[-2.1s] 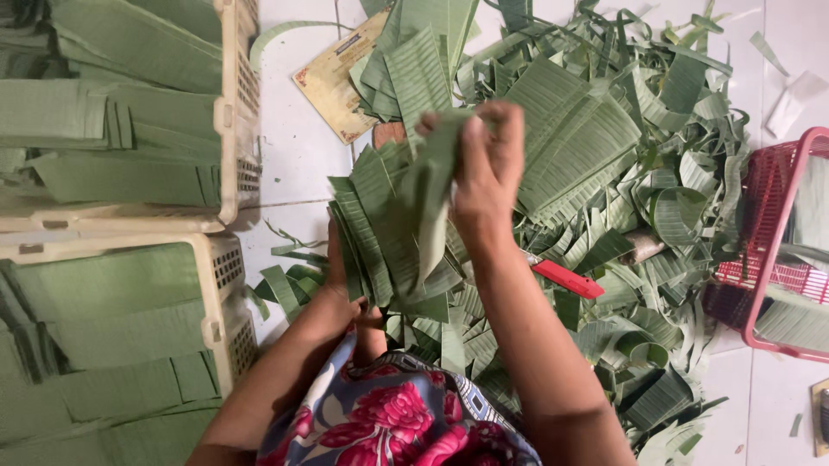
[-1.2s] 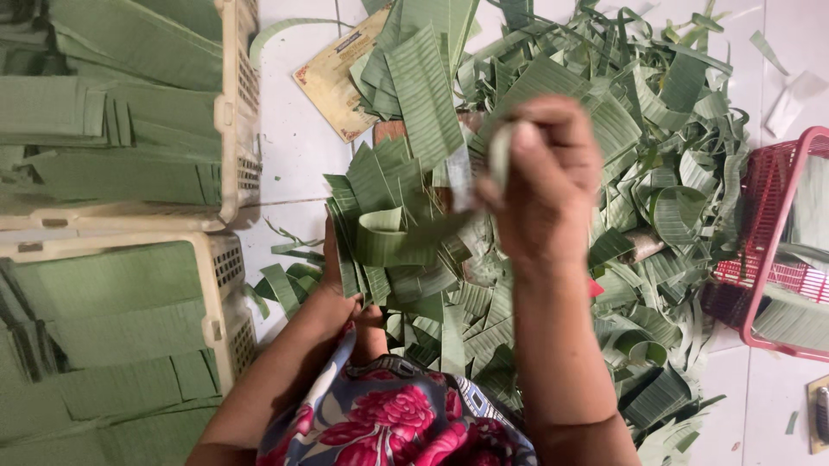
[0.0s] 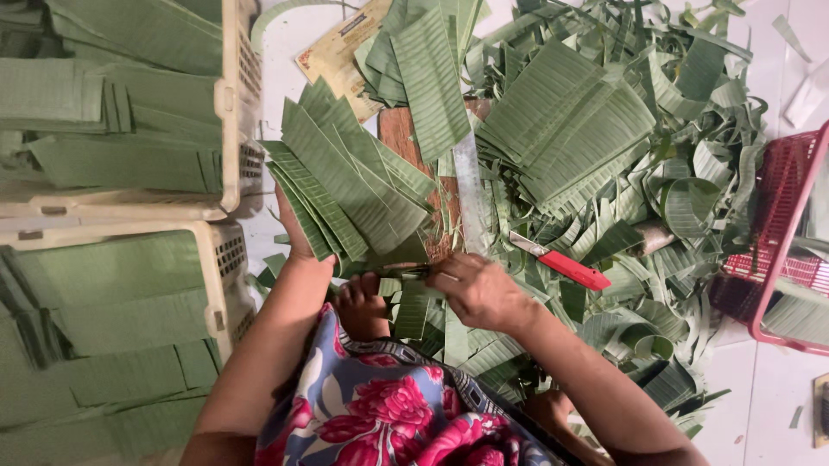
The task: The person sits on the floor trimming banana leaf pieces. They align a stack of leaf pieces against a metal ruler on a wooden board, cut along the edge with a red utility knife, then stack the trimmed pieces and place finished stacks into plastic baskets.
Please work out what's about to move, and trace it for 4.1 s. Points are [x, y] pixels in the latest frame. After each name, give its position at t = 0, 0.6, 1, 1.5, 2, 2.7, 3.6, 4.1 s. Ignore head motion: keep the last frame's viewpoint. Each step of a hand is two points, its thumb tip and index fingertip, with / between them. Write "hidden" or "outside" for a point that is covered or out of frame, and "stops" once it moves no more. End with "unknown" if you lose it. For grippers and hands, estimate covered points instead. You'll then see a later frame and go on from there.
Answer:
stack of narrow banana leaf strips: [352, 184] [374, 198] [376, 200] [382, 200] [379, 184] [386, 203] [369, 184] [392, 187]
dark banana leaf strip: [404, 269] [445, 244] [383, 193] [391, 207] hidden hidden hidden hidden
left hand: [280, 169]/[312, 144] [311, 179]/[350, 159] [325, 189]/[361, 173] [330, 191]/[369, 177] [335, 190]/[376, 175] [371, 203]/[366, 188] [362, 193]/[350, 169] [389, 209]/[378, 175]
right hand: [450, 293]/[429, 281] [471, 253]/[480, 238] [410, 253]/[404, 234] [420, 270]/[402, 250] [381, 220]/[389, 212] [391, 217]/[412, 172] [442, 227]/[452, 219] [421, 213]/[432, 182]

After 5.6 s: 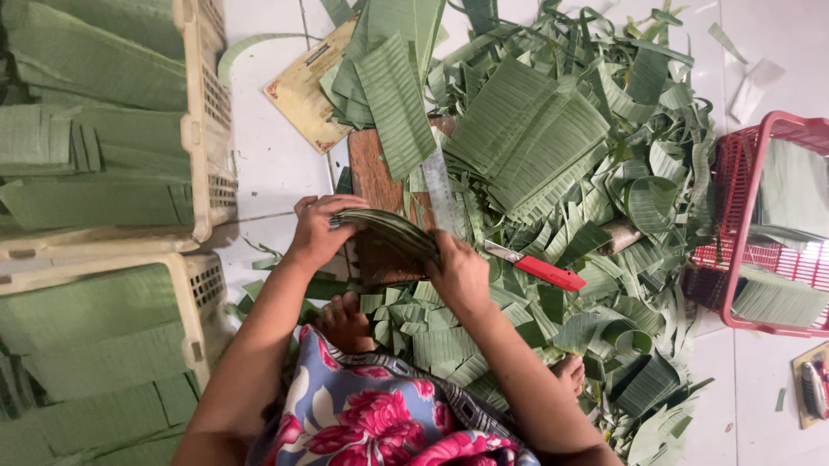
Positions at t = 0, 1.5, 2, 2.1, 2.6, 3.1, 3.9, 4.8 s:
stack of narrow banana leaf strips: [386, 229] [401, 225] [399, 235] [399, 233] [411, 232] stops
metal ruler: [440, 207] [474, 216] [411, 263] [412, 263] [407, 246] [411, 239] stops
red utility knife: [540, 269] [540, 269] [540, 269] [540, 269] [533, 264] [507, 244] [395, 186] [432, 273]
left hand: [363, 228]/[364, 211] [393, 245]/[373, 185] [389, 242]/[364, 183] [386, 246]/[372, 181] [376, 256]/[377, 185] [398, 254]/[373, 185] [393, 248]/[371, 182] [394, 248]/[370, 181]
right hand: [428, 258]/[435, 236] [471, 240]/[479, 235] [406, 247]/[414, 254] [404, 243]/[416, 250] [523, 283]/[537, 260] [502, 254]/[508, 242] [391, 207]/[406, 194] [432, 295]/[439, 276]

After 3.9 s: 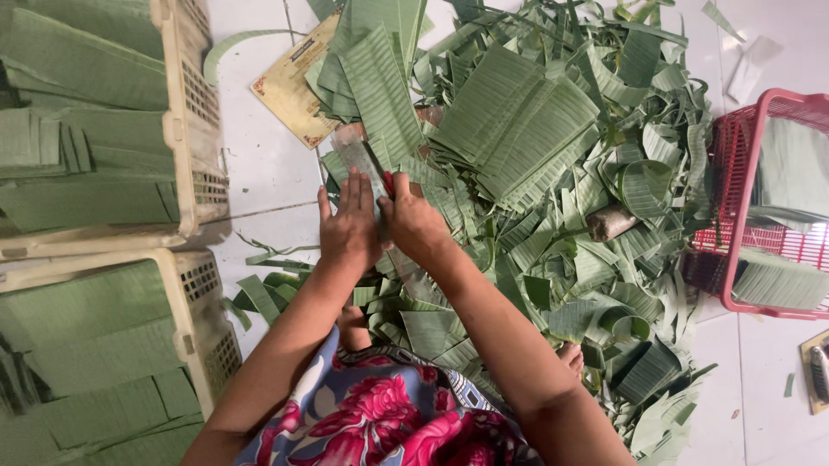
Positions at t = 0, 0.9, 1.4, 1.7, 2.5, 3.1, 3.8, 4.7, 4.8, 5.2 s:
stack of narrow banana leaf strips: [368, 207] [368, 207] [368, 207] [368, 207] [368, 207] [368, 207] [368, 207] [400, 210] [396, 211] [384, 210]
red utility knife: [386, 179] [427, 265] [399, 191] [376, 158] [439, 285] [380, 171] [382, 177] [439, 239] [420, 244] [438, 232]
left hand: [387, 241]/[362, 176] [389, 242]/[361, 175] [387, 242]/[360, 173] [388, 245]/[364, 176] [388, 239]/[360, 171] [388, 240]/[360, 171] [384, 239]/[358, 173] [383, 247]/[355, 177] [375, 240]/[352, 179] [355, 189]/[324, 146]
right hand: [383, 200]/[398, 186] [427, 287]/[434, 269] [399, 222]/[412, 207] [375, 182]/[391, 174] [442, 311]/[449, 290] [380, 191]/[392, 187] [380, 195]/[395, 192] [433, 255]/[441, 248] [422, 266]/[434, 260] [434, 254]/[443, 239]

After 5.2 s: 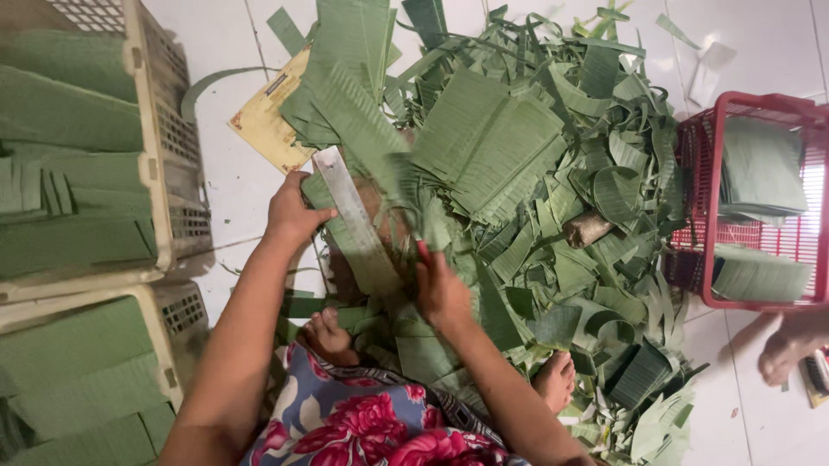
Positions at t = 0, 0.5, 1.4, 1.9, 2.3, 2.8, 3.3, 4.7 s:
stack of narrow banana leaf strips: [350, 236] [346, 240] [68, 162] hidden hidden hidden hidden hidden
metal ruler: [359, 228] [407, 219] stops
red utility knife: [422, 250] [457, 273] [462, 265] stops
stack of wide banana leaf pieces: [487, 146] [487, 146] [487, 146] [487, 146] [487, 146] [487, 146] [485, 148] [484, 130]
left hand: [337, 213]/[305, 174] [325, 223]/[316, 202] [127, 149]/[131, 138] outside [275, 161]/[250, 128] [302, 207]/[289, 182] [425, 143]/[422, 116] [467, 159]/[457, 137]
right hand: [419, 272]/[428, 256] [414, 277]/[418, 245] [385, 265]/[403, 220] [400, 262]/[400, 238] [371, 138]/[382, 104] [407, 111]/[433, 80] [508, 159]/[541, 162] [482, 156]/[521, 142]

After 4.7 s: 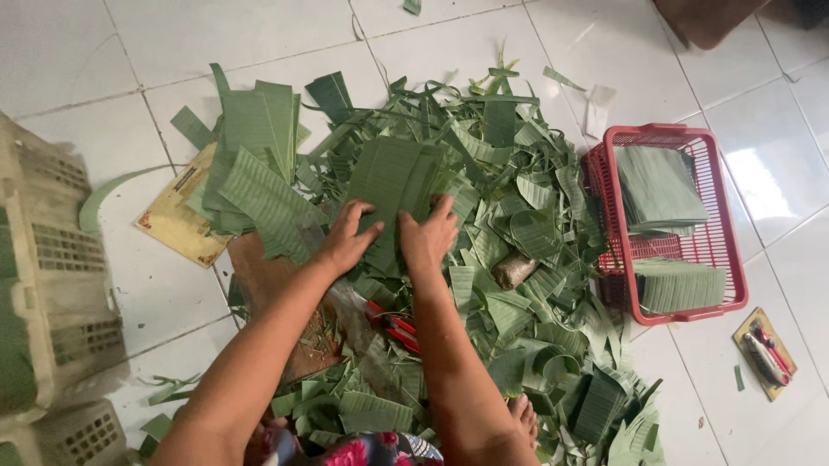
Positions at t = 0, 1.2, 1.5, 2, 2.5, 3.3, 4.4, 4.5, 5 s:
stack of wide banana leaf pieces: [395, 194] [323, 323] [311, 337] [313, 317] [314, 327] [294, 324] [243, 383] stops
left hand: [387, 221]/[376, 202] [293, 326]/[308, 302] [297, 330]/[307, 307] [297, 313]/[302, 281] [289, 319]/[299, 295] [282, 308]/[296, 289] [242, 333]/[293, 307] stops
right hand: [403, 215]/[437, 198] [524, 363]/[562, 368] [522, 361]/[533, 366] [531, 376]/[539, 383] [517, 386]/[537, 392] [302, 333]/[304, 276] [276, 383]/[286, 310] [285, 377]/[289, 312] [284, 372]/[286, 321]

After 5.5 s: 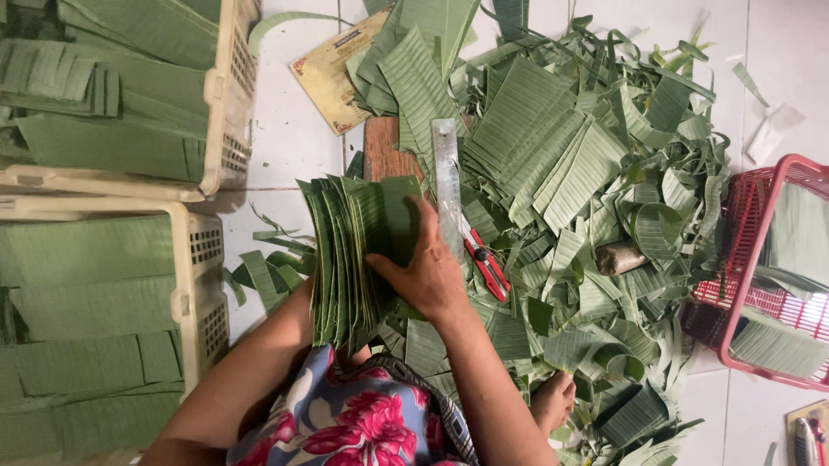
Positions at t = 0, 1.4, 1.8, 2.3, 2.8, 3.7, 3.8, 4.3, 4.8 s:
stack of wide banana leaf pieces: [352, 259] [347, 257] [314, 252] [323, 246] [337, 262] [342, 263] [342, 263] [311, 249] [340, 255]
rectangular banana leaf piece: [402, 220] [473, 261] [473, 261] [473, 261] [473, 261] hidden hidden hidden hidden
rectangular banana leaf piece: hidden [390, 226] [416, 201] [423, 101] stops
rectangular banana leaf piece: hidden hidden hidden hidden [401, 239] [464, 244] [464, 244] [464, 244] hidden
rectangular banana leaf piece: hidden hidden hidden hidden hidden [386, 228] [389, 226] [401, 309] [470, 242]
left hand: [352, 221]/[393, 211] [357, 219]/[391, 213] [331, 205]/[364, 199] [341, 209]/[372, 200] [354, 228]/[380, 222] [355, 229]/[385, 219] [353, 224]/[385, 214] [312, 206]/[356, 193] [354, 221]/[388, 210]
right hand: [369, 259]/[418, 193] [393, 250]/[415, 208] [425, 208]/[442, 173] [353, 226]/[369, 183] [417, 245]/[424, 214] [372, 253]/[401, 229] [376, 254]/[396, 232] [424, 299]/[431, 291] [377, 272]/[399, 229]

